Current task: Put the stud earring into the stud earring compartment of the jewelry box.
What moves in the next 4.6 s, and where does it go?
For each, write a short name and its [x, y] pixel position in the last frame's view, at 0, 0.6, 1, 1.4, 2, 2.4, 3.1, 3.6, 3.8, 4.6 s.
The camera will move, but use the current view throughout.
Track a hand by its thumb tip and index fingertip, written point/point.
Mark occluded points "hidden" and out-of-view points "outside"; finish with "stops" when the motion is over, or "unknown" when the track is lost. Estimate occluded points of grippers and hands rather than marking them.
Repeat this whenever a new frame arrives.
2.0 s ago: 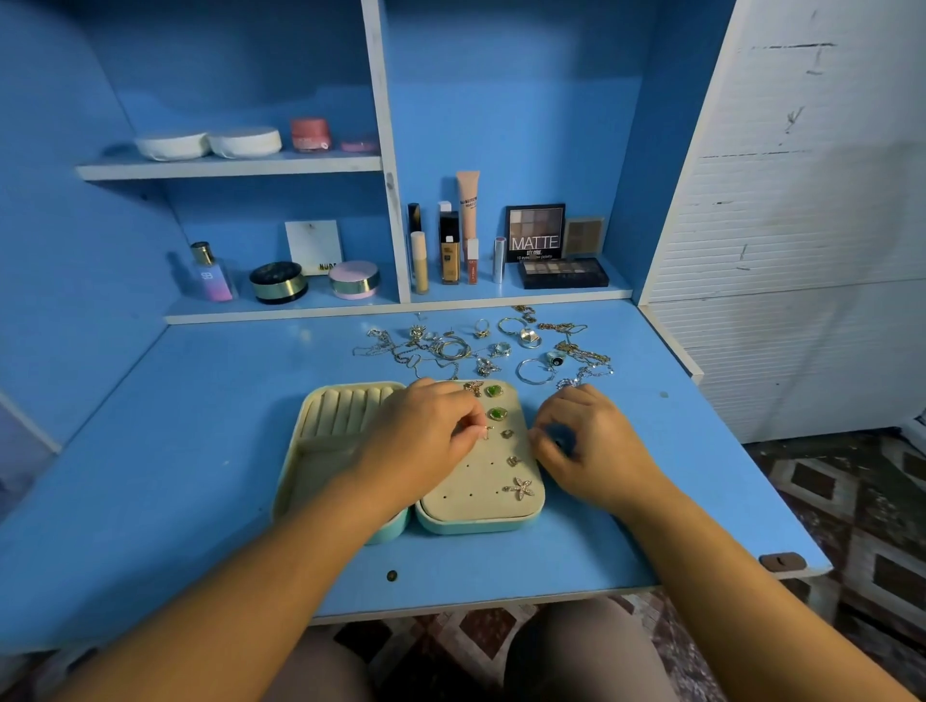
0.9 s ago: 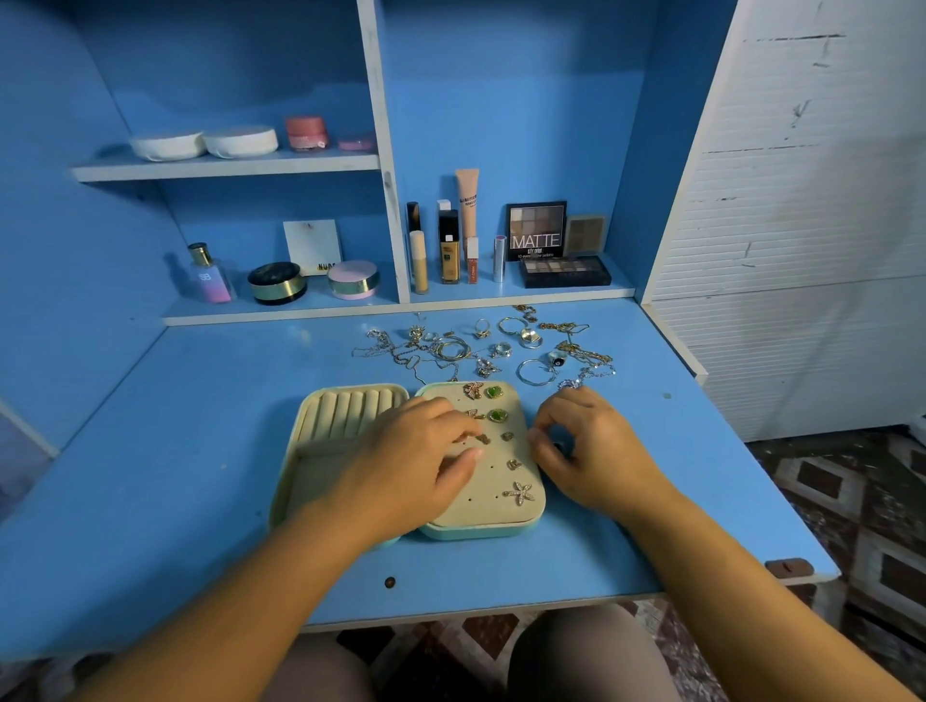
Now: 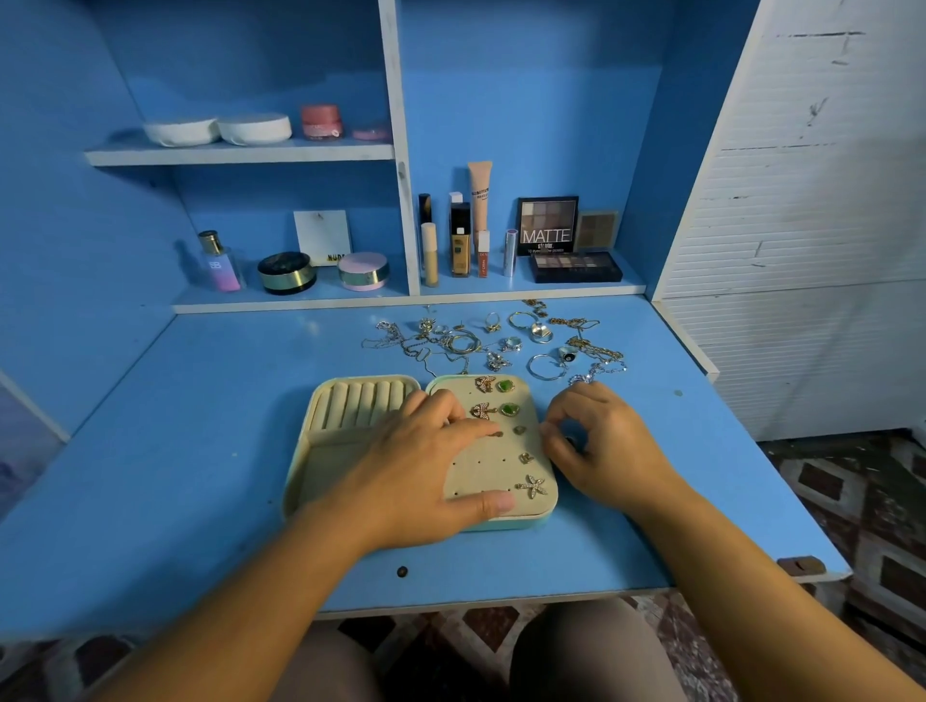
teal jewelry box with hinged earring panel: [477, 457] [473, 450] [456, 425] [436, 424] [422, 429] [420, 419] [421, 415] stops
left hand: [515, 497]/[503, 411] [513, 521]/[499, 407] [485, 485]/[468, 388] [450, 475]/[451, 391] [431, 481]/[431, 397] stops
right hand: [549, 426]/[550, 432] [547, 408]/[548, 417] [520, 377]/[498, 371] [535, 436]/[524, 417] [536, 368]/[525, 360] [506, 338]/[499, 333] [497, 340]/[500, 334] [500, 331]/[504, 332] [496, 359]/[492, 357] [486, 408]/[490, 416]

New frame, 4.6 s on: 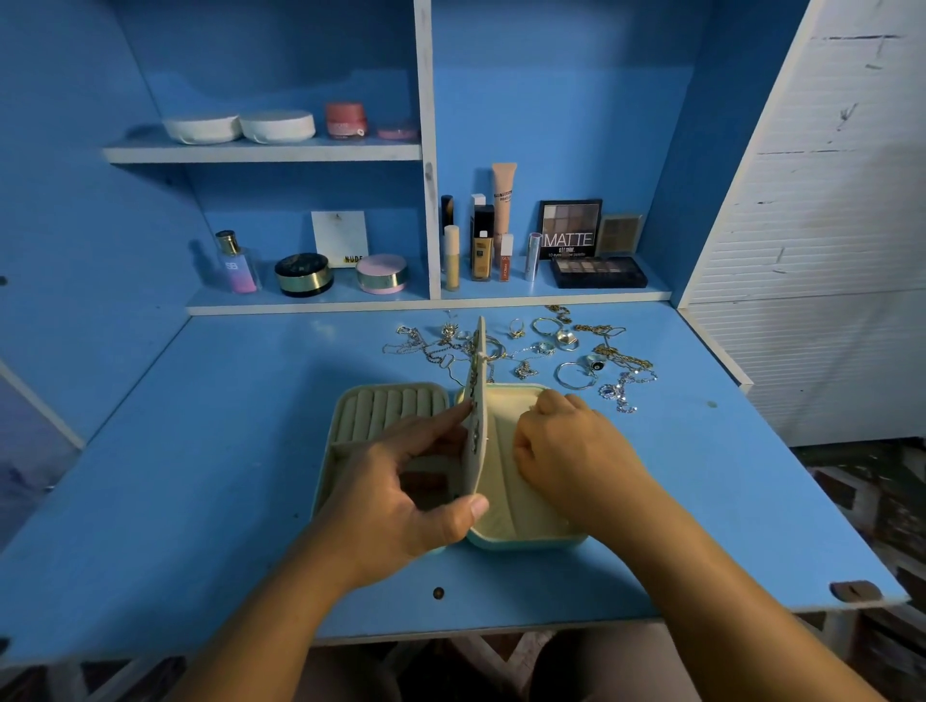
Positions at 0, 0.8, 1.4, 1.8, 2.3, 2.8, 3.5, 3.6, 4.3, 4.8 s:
right hand: [519, 420]/[522, 427] [500, 407]/[487, 410] [488, 404]/[479, 409] [484, 401]/[479, 403] [481, 399]/[473, 402] [482, 402]/[477, 403] [505, 401]/[486, 396] [506, 402]/[482, 398] [501, 401]/[477, 396] [469, 395]/[464, 402]

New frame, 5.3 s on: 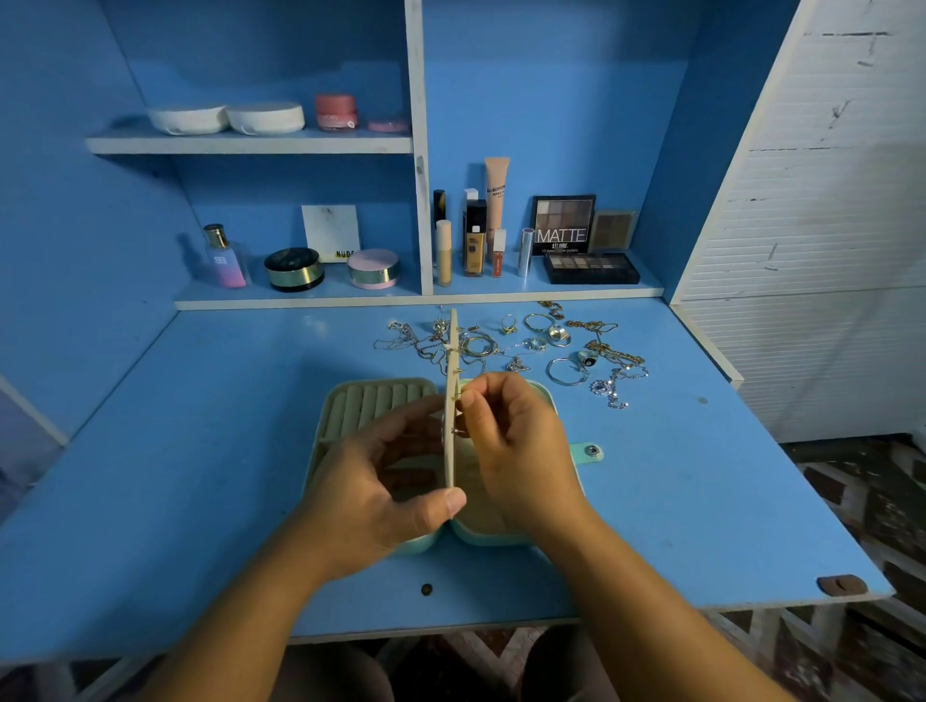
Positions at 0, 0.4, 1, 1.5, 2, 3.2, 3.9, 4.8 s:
teal jewelry box with hinged earring panel: [450, 431] [454, 434] [460, 432] [461, 429] [460, 427] [463, 443] stops
left hand: [456, 497]/[454, 409] [457, 497]/[451, 408] [465, 500]/[456, 404] [463, 500]/[458, 401] [462, 500]/[456, 401] [465, 521]/[459, 412] stops
right hand: [466, 390]/[460, 396] [559, 366]/[557, 369] [539, 344]/[529, 342] [495, 343]/[508, 342] [494, 341]/[523, 345] [515, 363]/[522, 385] [546, 382]/[547, 387] [501, 438]/[506, 448]

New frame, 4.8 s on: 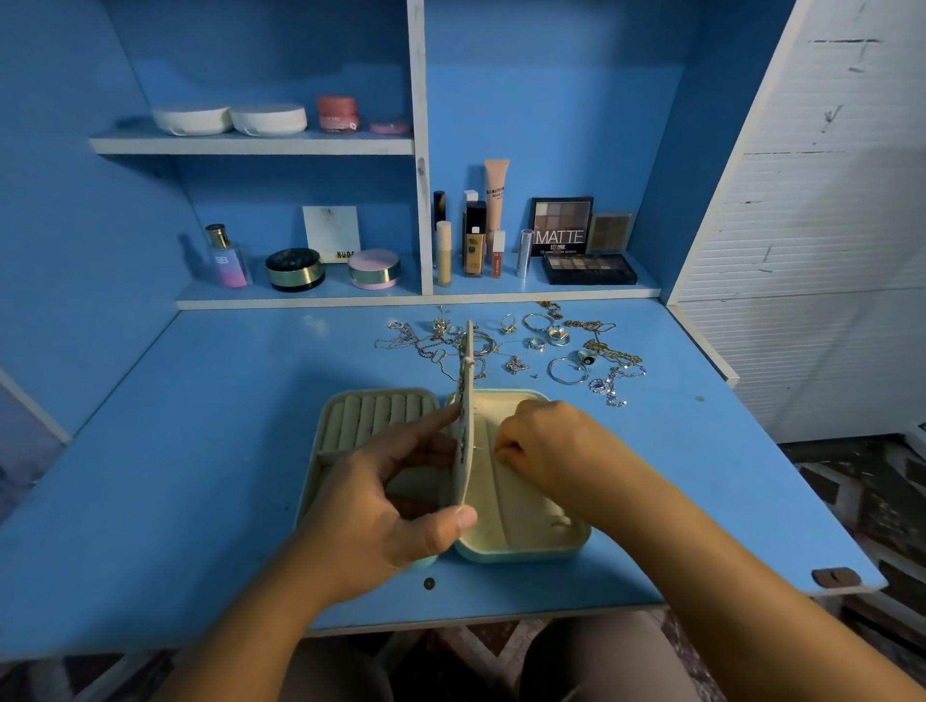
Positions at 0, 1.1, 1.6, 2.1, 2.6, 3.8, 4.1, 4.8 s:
teal jewelry box with hinged earring panel: [463, 443] [461, 443] [463, 443] [464, 444] [466, 444] [484, 444] [491, 469] [484, 474]
left hand: [466, 518]/[459, 414] [464, 516]/[461, 415] [463, 514]/[461, 413] [466, 514]/[461, 415] [463, 513]/[465, 415] [485, 525]/[482, 422] [500, 526]/[482, 438] [506, 526]/[485, 435]
right hand: [501, 435]/[506, 445] [478, 426]/[475, 431] [480, 409]/[469, 414] [481, 405]/[472, 417] [472, 406]/[467, 412] [506, 414]/[500, 352] [558, 454]/[551, 397] [586, 409]/[579, 381]

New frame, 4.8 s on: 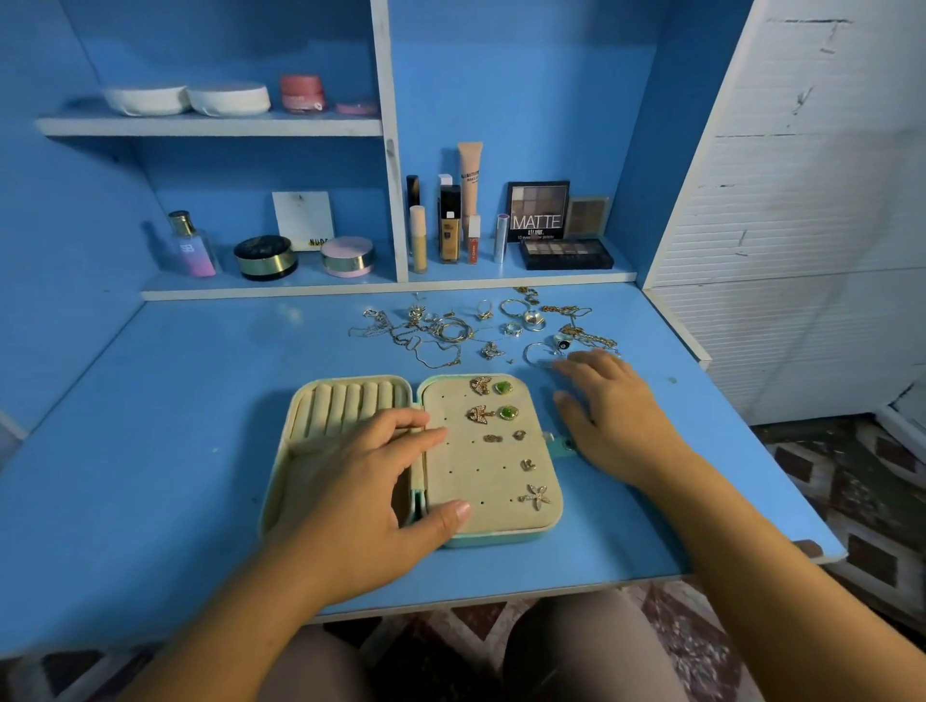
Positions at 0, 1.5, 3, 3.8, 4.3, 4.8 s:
teal jewelry box with hinged earring panel: [456, 460] [456, 460] [456, 460] [456, 460] [456, 460] [479, 437]
small metallic stud earring: hidden hidden [471, 435] [502, 459] [506, 469] [503, 458]
left hand: [474, 510]/[456, 421] [457, 308]/[453, 306] [469, 437]/[474, 435] [492, 446]/[486, 458] [500, 468]/[503, 465] [527, 528]/[513, 437]
right hand: [559, 393]/[554, 366] [546, 407]/[538, 379] [549, 434]/[543, 434] [552, 429]/[553, 434] [554, 427]/[553, 434] [548, 411]/[549, 425]

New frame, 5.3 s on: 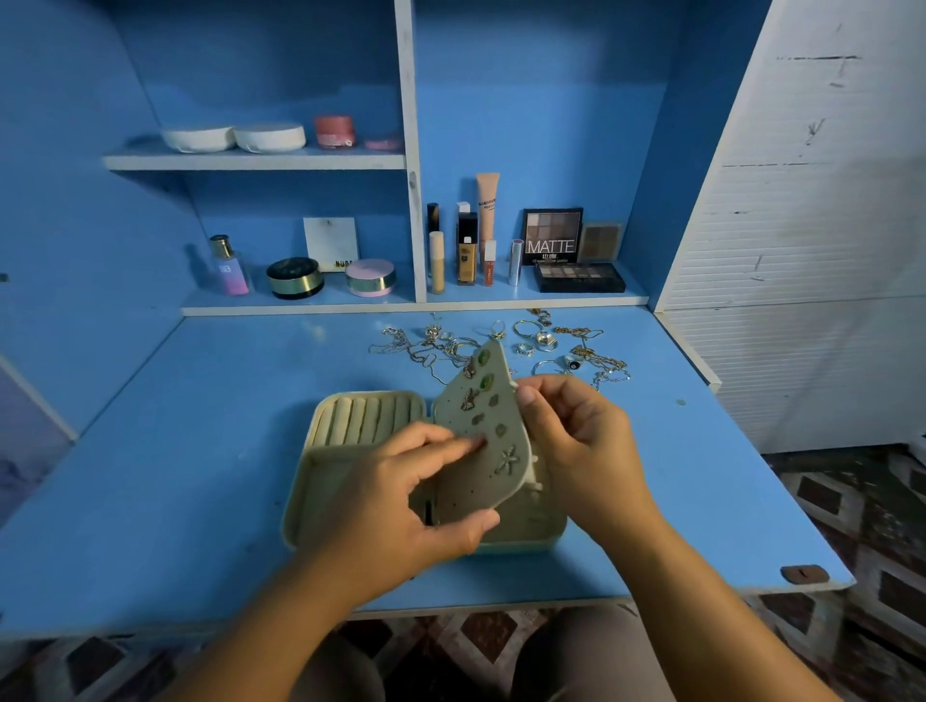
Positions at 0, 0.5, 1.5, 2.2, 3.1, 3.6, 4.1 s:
teal jewelry box with hinged earring panel: [477, 434] [447, 437] stops
left hand: [495, 515]/[483, 431] [446, 499]/[443, 437] stops
right hand: [520, 390]/[509, 395] [533, 362]/[521, 355] [488, 351]/[480, 345] [540, 344]/[533, 354] [578, 380]/[570, 374] [551, 409]/[546, 406] [548, 406]/[542, 407]

